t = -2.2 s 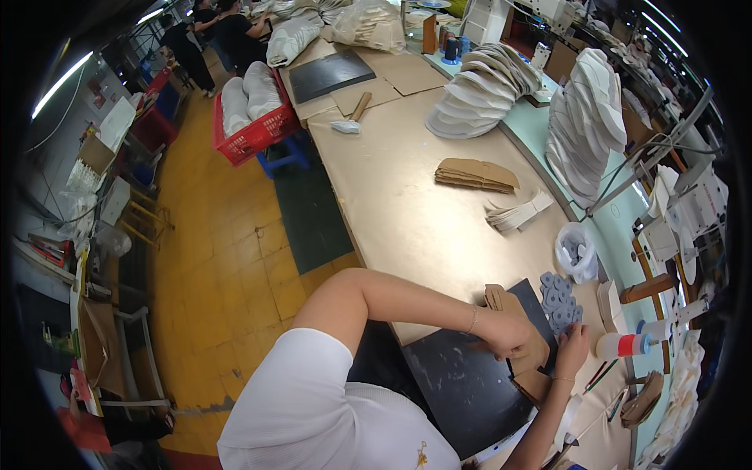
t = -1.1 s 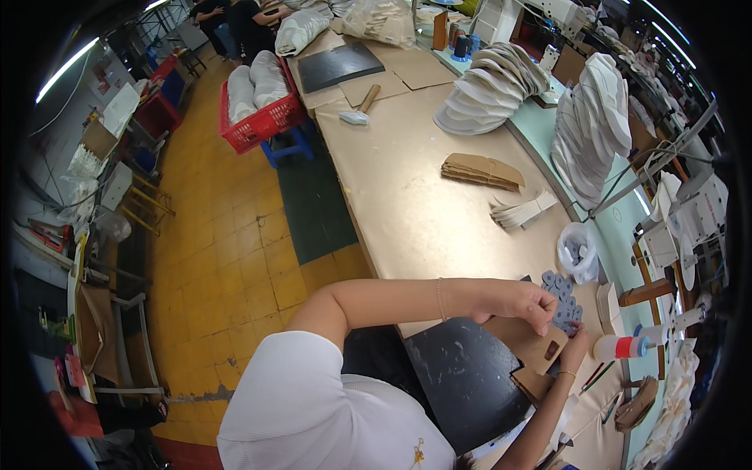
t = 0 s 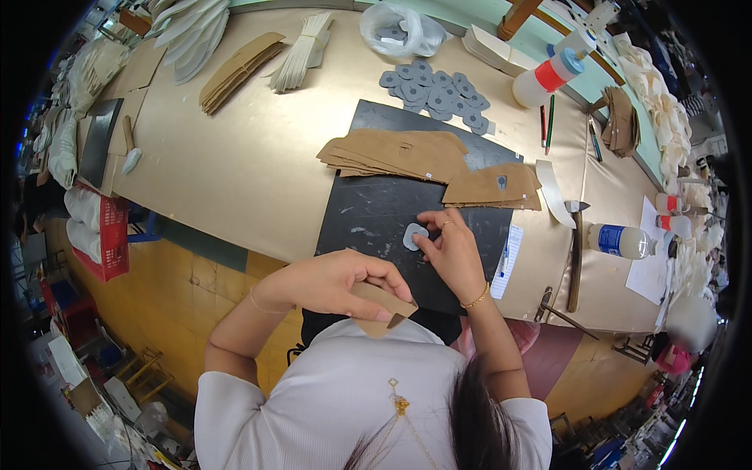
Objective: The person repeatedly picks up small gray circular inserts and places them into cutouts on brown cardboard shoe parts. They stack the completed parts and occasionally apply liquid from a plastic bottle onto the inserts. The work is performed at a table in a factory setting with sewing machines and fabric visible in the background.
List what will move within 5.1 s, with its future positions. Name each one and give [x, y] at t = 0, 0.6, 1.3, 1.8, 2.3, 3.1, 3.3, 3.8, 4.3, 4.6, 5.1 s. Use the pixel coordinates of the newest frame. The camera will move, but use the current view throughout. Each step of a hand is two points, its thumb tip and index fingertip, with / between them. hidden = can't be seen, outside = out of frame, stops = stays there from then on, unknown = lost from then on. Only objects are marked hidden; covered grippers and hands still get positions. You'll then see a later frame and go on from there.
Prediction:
brown shoe part with cutout: [382, 308] [395, 295] [397, 279] [415, 243] [415, 243] [415, 242] [415, 242] [415, 241] [414, 238] [406, 237] [422, 236]
left hand: [390, 322]/[405, 301] [393, 287]/[394, 242] [388, 278]/[389, 238] [394, 237]/[390, 228] [396, 238]/[391, 229] [396, 238]/[390, 229] [395, 237]/[390, 229] [395, 236]/[390, 229] [399, 255]/[408, 246] [396, 265]/[410, 248] [408, 252]/[421, 246]
right hand: [417, 236]/[424, 217] [418, 297]/[419, 293] [431, 279]/[430, 279] [440, 253]/[445, 244] [441, 251]/[445, 244] [440, 250]/[445, 244] [440, 250]/[445, 244] [440, 250]/[445, 244] [440, 252]/[430, 226] [431, 254]/[421, 231] [440, 244]/[427, 227]

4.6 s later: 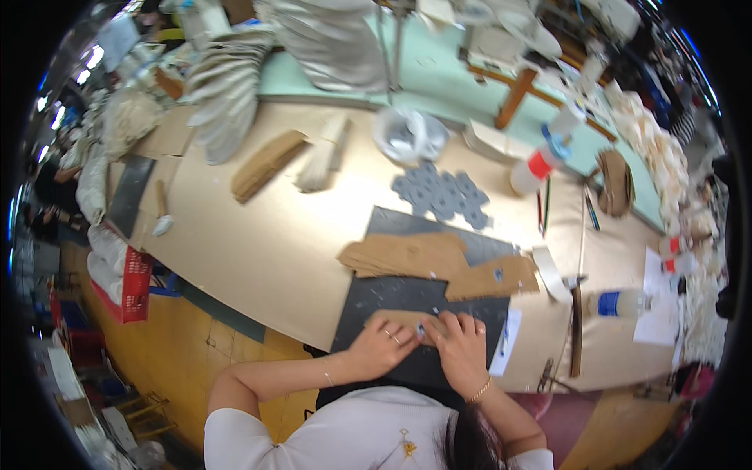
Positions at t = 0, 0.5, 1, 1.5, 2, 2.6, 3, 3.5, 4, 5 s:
brown shoe part with cutout: [414, 325] [423, 329] [424, 327] [423, 328] [412, 325] [409, 328] [409, 329] [463, 317] [493, 279] [480, 286]
small gray round insert: [421, 330] [423, 327] [425, 324] [426, 321] [428, 322] [426, 323] [425, 325] [467, 312] [502, 273] hidden
brown shoe part with cutout: [411, 251] [411, 251] [411, 251] [411, 251] [411, 251] [411, 251] [411, 251] [411, 251] [388, 253] [416, 255]
left hand: [405, 350]/[417, 335] [416, 337]/[428, 332] [415, 335]/[429, 330] [411, 336]/[427, 328] [383, 240]/[381, 222] [387, 250]/[383, 232] [387, 248]/[380, 239] [374, 251]/[374, 246] [391, 275]/[384, 269] [406, 254]/[399, 232]
right hand: [436, 340]/[427, 321] [445, 331]/[433, 316] [443, 329]/[434, 312] [443, 332]/[443, 306] [445, 335]/[447, 311] [448, 332]/[442, 317] [449, 334]/[449, 322] [486, 314]/[480, 306] [516, 265]/[516, 247] [450, 201]/[451, 190]

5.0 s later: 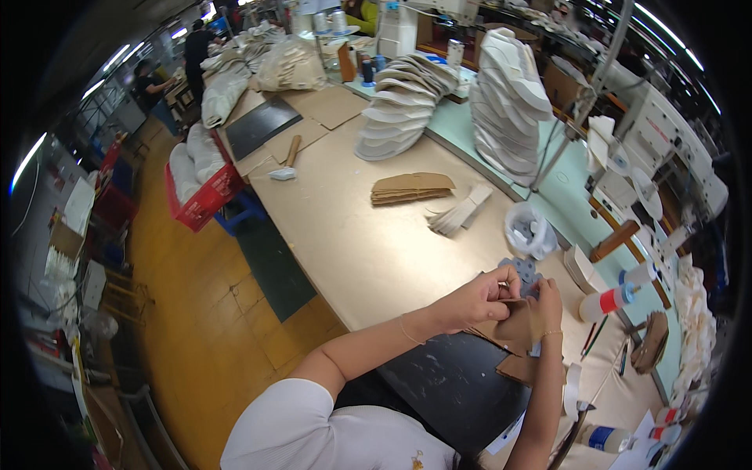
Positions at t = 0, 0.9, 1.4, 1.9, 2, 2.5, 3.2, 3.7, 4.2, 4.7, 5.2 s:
brown shoe part with cutout: [512, 318] [435, 331] [425, 312] [444, 312] [452, 320] [470, 381] [431, 400] [436, 411] [445, 387] stops
small gray round insert: [532, 289] [535, 321] [534, 340] [453, 383] stops
fanned stack of brown shoe parts: [499, 335] [491, 326] [479, 311] stops
left hand: [507, 314]/[510, 297] [463, 315]/[443, 305] [449, 287]/[434, 283] [451, 311]/[451, 306] [455, 321]/[456, 315] [476, 383]/[476, 377] [419, 388]/[421, 384] [424, 402]/[422, 399] [432, 372]/[432, 369] [432, 379]/[432, 372] [434, 379]/[433, 372]
right hand: [528, 298]/[533, 290] [537, 321]/[539, 311] [533, 339]/[537, 324] [461, 381]/[463, 378] [460, 383]/[463, 377] [487, 381]/[495, 361] [454, 411]/[453, 412] [459, 417]/[459, 421] [462, 402]/[473, 390] stops

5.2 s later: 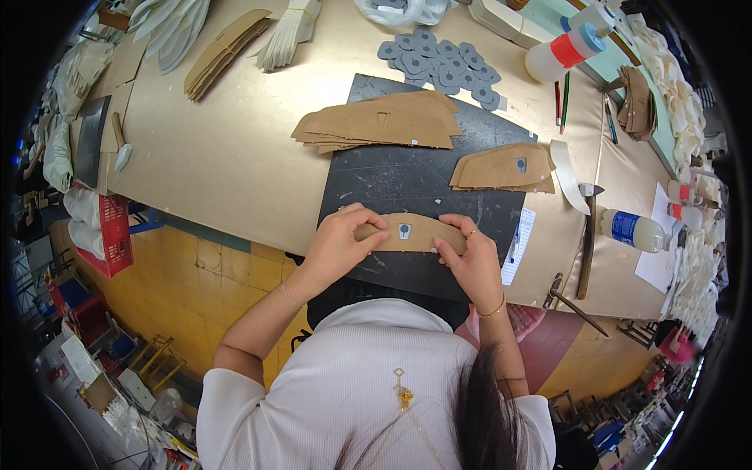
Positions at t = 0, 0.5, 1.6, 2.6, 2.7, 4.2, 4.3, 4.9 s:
brown shoe part with cutout: [407, 233] [407, 232] [405, 232] [392, 237] [394, 237] [495, 176] stops
left hand: [385, 236]/[379, 227] [386, 235]/[380, 227] [386, 252]/[405, 244] [333, 129]/[329, 121] [333, 128]/[327, 122] [355, 122]/[336, 117] [354, 123]/[336, 118] [349, 119]/[334, 115]
right hand: [437, 240]/[443, 220] [437, 240]/[442, 219] [435, 243]/[420, 220] [440, 238]/[446, 230] [440, 237]/[446, 229] [478, 97]/[487, 85] stops

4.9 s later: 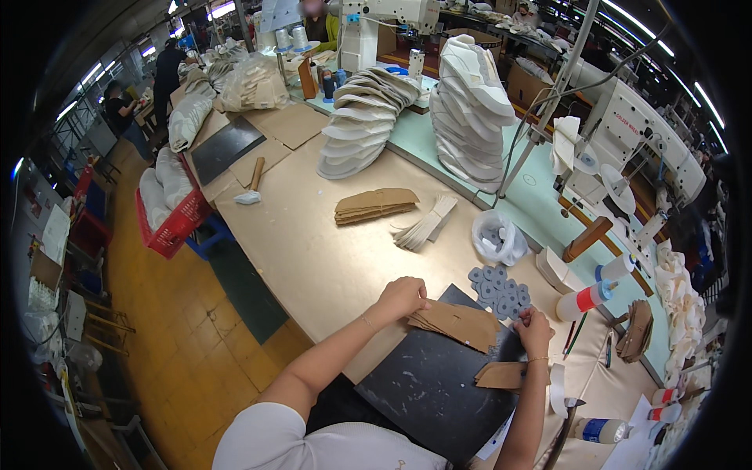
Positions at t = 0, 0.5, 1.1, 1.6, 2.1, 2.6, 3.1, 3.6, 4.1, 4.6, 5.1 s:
brown shoe part with cutout: [461, 321] [459, 322] [461, 323] [460, 322] [459, 320] [452, 331] [448, 341] [446, 356] [443, 392] [438, 406] [445, 418]
small gray round insert: [521, 317] [518, 323] [517, 326] [497, 329] [481, 342] [463, 355] [444, 369] [450, 392] [455, 414] [456, 426] [455, 385]
fanned stack of brown shoe parts: [455, 325] [455, 325] [458, 328] [458, 327] [455, 322] [432, 316] [431, 319] [432, 333] [439, 338] stops
left hand: [427, 307]/[418, 299] [427, 305]/[417, 302] [429, 309]/[422, 305] [430, 312]/[429, 302] [439, 324]/[439, 319] [451, 350]/[451, 344] [452, 349]/[451, 345] [453, 348]/[454, 345] [431, 380]/[431, 378] [429, 397]/[423, 393] [424, 418]/[429, 410]
right hand: [514, 326]/[521, 318] [516, 327]/[520, 320] [520, 326]/[525, 322] [496, 329]/[502, 324] [450, 351]/[452, 344] [453, 362]/[452, 355] [448, 367]/[450, 360] [443, 378]/[447, 375] [458, 409]/[459, 409] [457, 422]/[456, 418] [459, 385]/[460, 384]

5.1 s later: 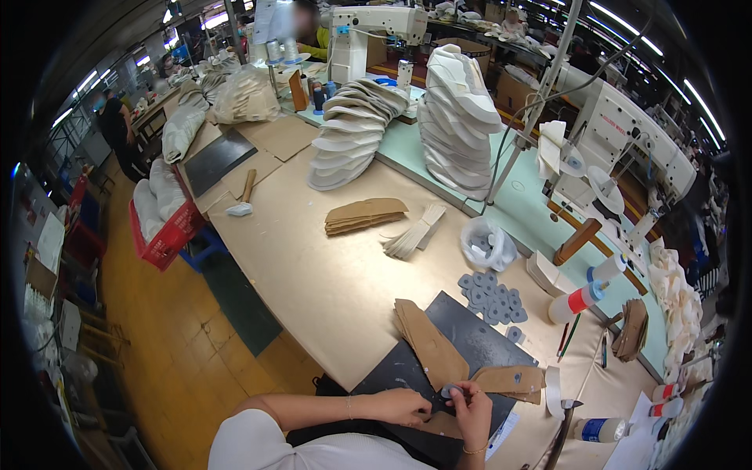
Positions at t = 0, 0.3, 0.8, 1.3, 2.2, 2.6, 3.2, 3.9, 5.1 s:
brown shoe part with cutout: [441, 424] [437, 443] hidden hidden hidden hidden hidden hidden hidden
small gray round insert: [449, 391] [439, 395] [431, 402] [426, 404] [436, 396] [431, 399] stops
left hand: [419, 425]/[424, 417] [419, 449]/[419, 441] [423, 460]/[419, 447] [426, 460]/[430, 452] stops
right hand: [453, 391]/[454, 390] [443, 396]/[442, 388] [434, 403]/[433, 391] [430, 403]/[429, 392] [441, 399]/[446, 386] [436, 401]/[438, 394] [430, 400]/[431, 391] [431, 399]/[432, 389] [461, 400]/[443, 397]

